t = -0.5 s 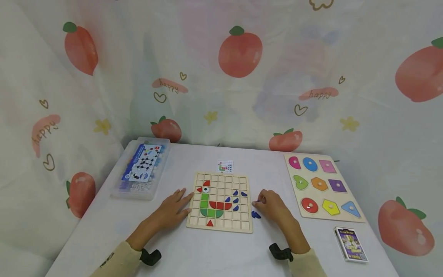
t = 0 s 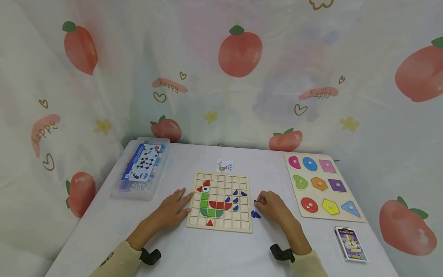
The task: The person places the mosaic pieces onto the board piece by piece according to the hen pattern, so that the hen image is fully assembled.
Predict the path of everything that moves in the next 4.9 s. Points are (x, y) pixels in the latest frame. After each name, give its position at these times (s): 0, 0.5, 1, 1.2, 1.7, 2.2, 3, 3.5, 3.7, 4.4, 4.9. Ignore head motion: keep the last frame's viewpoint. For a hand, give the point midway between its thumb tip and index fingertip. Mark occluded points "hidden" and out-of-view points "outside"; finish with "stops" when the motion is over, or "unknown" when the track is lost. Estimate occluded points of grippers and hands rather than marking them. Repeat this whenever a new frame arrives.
blue half-circle mosaic piece: (256, 201) (253, 197) (244, 199) stops
blue half-circle mosaic piece: (258, 215) (258, 215) hidden hidden hidden hidden (266, 211) (259, 204) (251, 204) (244, 207) (244, 208)
right hand: (264, 203) (260, 199) (251, 201) (251, 202) (252, 202) (262, 211) (273, 212) (265, 206) (258, 205) (251, 209) (253, 210)

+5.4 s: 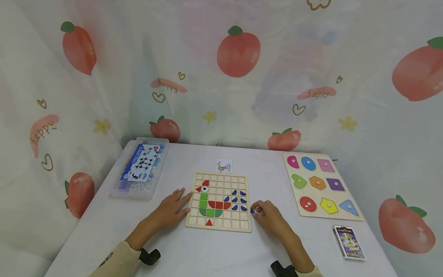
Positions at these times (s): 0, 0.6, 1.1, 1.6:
blue half-circle mosaic piece: (253, 212) (259, 211) (253, 210) (244, 215)
right hand: (260, 211) (265, 212) (260, 211) (251, 217)

